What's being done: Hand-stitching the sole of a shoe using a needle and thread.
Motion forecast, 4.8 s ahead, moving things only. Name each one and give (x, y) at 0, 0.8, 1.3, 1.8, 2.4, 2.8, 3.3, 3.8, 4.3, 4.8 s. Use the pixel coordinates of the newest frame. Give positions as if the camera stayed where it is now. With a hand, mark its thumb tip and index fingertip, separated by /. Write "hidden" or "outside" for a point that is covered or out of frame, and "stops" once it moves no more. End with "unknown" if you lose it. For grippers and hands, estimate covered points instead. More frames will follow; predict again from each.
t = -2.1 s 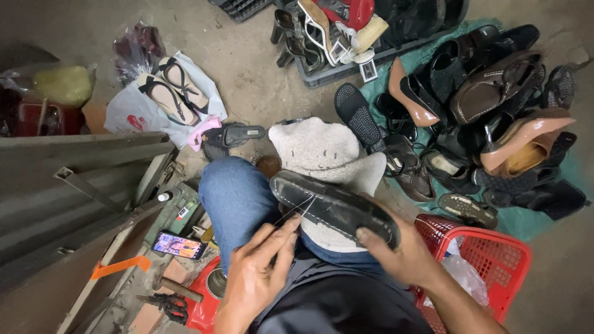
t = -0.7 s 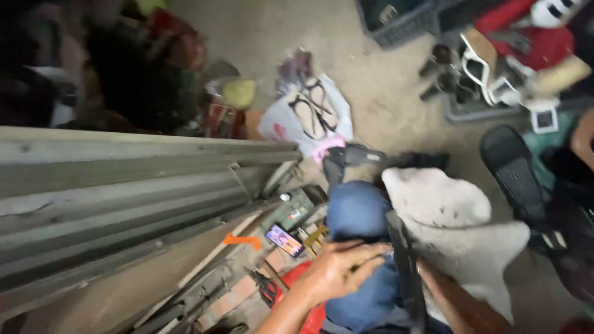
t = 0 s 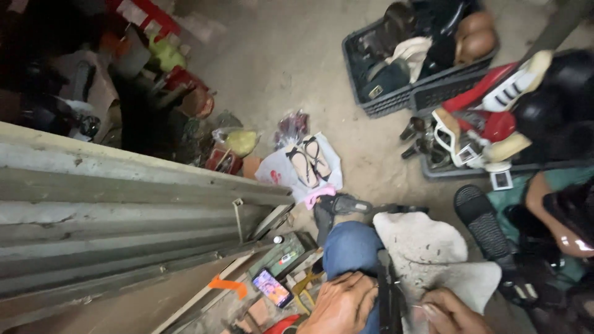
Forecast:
black shoe sole: (388, 292) (384, 288) (384, 291) (378, 287) (376, 307) (378, 296) (379, 315) (416, 308) stops
stitching awl needle: hidden hidden hidden (356, 293) (360, 294) (353, 290) (357, 295) (384, 297) (378, 300) (349, 314)
white thread: (415, 305) (406, 289) (401, 278) (393, 289) (398, 295) (401, 299) (406, 305) (396, 293) (397, 289) (383, 292)
left hand: (377, 291)/(377, 287) (372, 290)/(372, 297) (374, 283)/(370, 288) (370, 294)/(337, 308) (370, 297)/(360, 298) (370, 291)/(336, 303) (355, 303)/(362, 298) (385, 305)/(393, 289) (399, 294)/(396, 294) (361, 304)/(363, 309)
right hand: (427, 306)/(422, 311) (409, 291)/(402, 277) (413, 288)/(406, 255) (405, 291)/(399, 263) outside/(359, 279) (396, 321)/(367, 287) (422, 332)/(431, 333) outside/(455, 297) outside/(430, 298) outside/(442, 276)

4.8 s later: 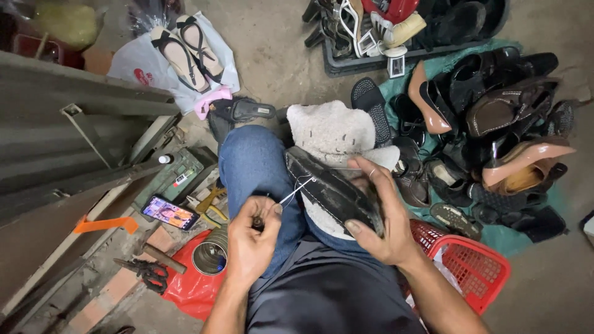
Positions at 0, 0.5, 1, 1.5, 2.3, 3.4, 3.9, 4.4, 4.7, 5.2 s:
black shoe sole: (334, 192) (339, 190) (331, 188) (339, 192) (332, 197) (333, 195) (327, 200) (307, 208) (307, 208) (315, 205)
stitching awl needle: (264, 218) (272, 206) (297, 215) (295, 207) (293, 228) (197, 276) (182, 268) (172, 262) (265, 210) (290, 226)
white thread: (299, 188) (307, 173) (312, 184) (306, 187) (301, 205) (278, 207) (270, 223) (269, 209) (277, 193) (284, 192)
left hand: (276, 206)/(277, 210) (284, 190)/(283, 179) (319, 206)/(322, 205) (300, 216)/(292, 236) (303, 242)/(293, 265) (224, 275)/(214, 286) (152, 320)/(159, 329) (181, 249)/(177, 241) (279, 211)/(268, 181) (295, 214)/(302, 194)
right hand: (346, 223)/(358, 159) (370, 207)/(370, 150) (355, 214)/(352, 166) (373, 201)/(354, 178) (360, 214)/(364, 222) (357, 217)/(381, 235) (339, 273)/(348, 209) (413, 177)/(423, 179) (322, 193)/(320, 163) (371, 176)/(375, 200)

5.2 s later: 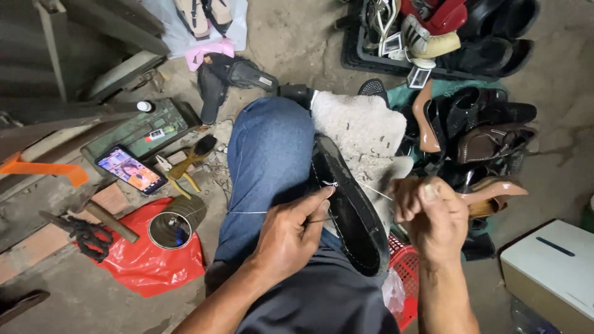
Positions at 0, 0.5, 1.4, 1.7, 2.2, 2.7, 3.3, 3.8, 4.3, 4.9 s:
black shoe sole: (350, 204) (358, 199) (366, 195) (364, 195) (371, 196) (387, 195) (378, 192) (383, 192) (357, 195) (367, 191)
stitching awl needle: (314, 221) (325, 224) (341, 218) (343, 190) (370, 192) (342, 162) (365, 191) (361, 192) (332, 186) (333, 177)
white thread: (329, 186) (345, 181) (277, 205) (267, 206) stops
left hand: (324, 209)/(333, 188) (329, 211)/(340, 187) (340, 201)/(351, 186) (340, 205)/(347, 179) (357, 201)/(361, 184) (347, 164)/(347, 154) (342, 220)/(364, 193) (334, 224)/(358, 193) (310, 203)/(331, 187) (319, 193)/(332, 181)
right hand: (423, 188)/(417, 212) (480, 263)/(438, 204) (417, 248)/(412, 262) (389, 222)/(384, 214) (399, 218)/(391, 206) (403, 204)/(394, 211) (406, 212)/(397, 201) (402, 219)/(406, 239) (346, 244)/(362, 202) (334, 248)/(364, 205)

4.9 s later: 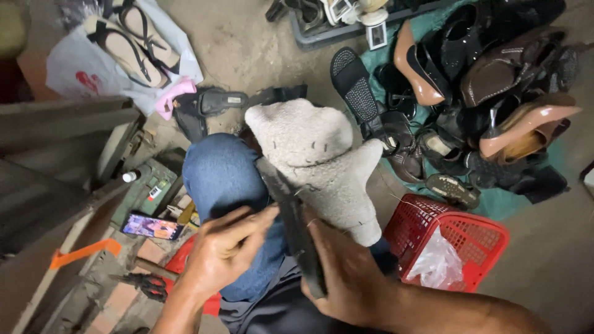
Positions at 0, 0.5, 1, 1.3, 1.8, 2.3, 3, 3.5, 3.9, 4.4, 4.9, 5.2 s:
black shoe sole: (292, 225) (295, 255) (299, 260) (293, 264) (274, 245) (249, 279) (307, 224) (311, 223) (314, 219) (309, 230) (307, 238) (308, 235)
stitching awl needle: (275, 207) (281, 203) (283, 210) (249, 230) (203, 255) (219, 273) (235, 261) (247, 242) (251, 232) (274, 233) (271, 229) (291, 229)
white thread: (299, 191) (299, 191) (296, 219) (288, 215) (238, 233) (244, 217) (273, 212) (278, 204) (252, 196) (252, 201) (253, 202) (247, 198)
left hand: (263, 228)/(274, 211) (247, 229)/(259, 218) (257, 229)/(262, 222) (257, 240)/(261, 219) (224, 253)/(208, 260) (238, 256)/(238, 272) (254, 248)/(253, 234) (260, 221)/(268, 231) (270, 212)/(273, 217) (277, 234)/(282, 234) (269, 233)/(258, 258) (254, 225)/(264, 196)
right hand: (307, 272)/(313, 227) (323, 214)/(324, 190) (314, 247)/(312, 250) (299, 229)/(291, 210) (316, 237)/(306, 238) outside/(273, 283) (348, 268)/(365, 257) (356, 262)/(367, 248) (356, 263)/(354, 214) (342, 276)/(367, 263) (343, 289)/(329, 234) (347, 283)/(344, 251)

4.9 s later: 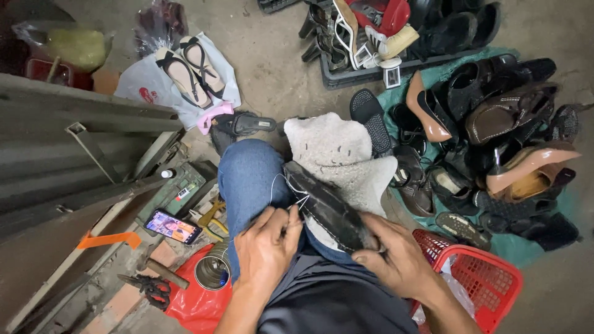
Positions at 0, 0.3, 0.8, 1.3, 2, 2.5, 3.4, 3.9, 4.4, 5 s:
black shoe sole: (329, 208) (330, 208) (332, 205) (332, 207) (338, 208) (333, 207) (337, 202) (344, 197) (344, 196) (325, 207)
stitching awl needle: (297, 208) (313, 211) (230, 280) (263, 262) (311, 236) (311, 235) (323, 224) (319, 199) (325, 196) (304, 204)
white thread: (283, 186) (278, 183) (281, 227) (269, 226) (311, 198) (317, 198) (250, 234) (278, 216) stops
left hand: (295, 210)/(283, 232) (281, 207)/(295, 177) (253, 281)/(249, 284) (154, 316)/outside (310, 226)/(313, 205) (314, 226)/(315, 202) (317, 212)/(320, 200) (307, 231)/(314, 200) (310, 225)/(320, 195) (281, 225)/(299, 204)
right hand: (358, 253)/(346, 218) (361, 251)/(358, 237) (373, 249)/(367, 209) (372, 253)/(369, 204) (381, 256)/(382, 210) (502, 197)/(485, 231) (378, 236)/(377, 197) (378, 203)/(375, 196) (378, 203)/(373, 202) (338, 241)/(346, 206)

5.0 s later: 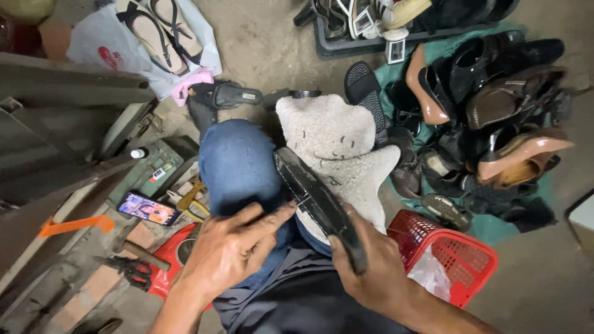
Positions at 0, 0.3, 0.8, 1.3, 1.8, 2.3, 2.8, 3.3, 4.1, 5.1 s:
black shoe sole: (321, 206) (315, 203) (298, 219) (294, 223) (302, 225) (286, 221) (286, 221) (312, 212) (326, 202) (326, 200)
stitching awl needle: (298, 204) (302, 196) (292, 197) (298, 195) (243, 215) (199, 231) (231, 243) (246, 228) (298, 209) (164, 276)
white thread: (303, 198) (303, 198) (303, 198) (336, 160) (324, 183) (291, 203) (258, 211) (283, 202) (296, 195) (254, 215)
left hand: (272, 227)/(293, 204) (284, 213)/(306, 191) (266, 215)/(281, 204) (270, 210)/(276, 208) (276, 211)/(282, 203) (222, 233)/(199, 243) (254, 229)/(236, 256) (267, 213)/(264, 192) (296, 203)/(292, 189) (172, 249)/(176, 244)
right hand: (334, 244)/(344, 205) (329, 246)/(337, 207) (292, 304)/(316, 215) (328, 203)/(328, 193) (323, 201)/(314, 197) (325, 218)/(324, 193) (361, 313)/(370, 311) (327, 263)/(332, 206) (355, 233)/(348, 195) (354, 235)/(353, 196)

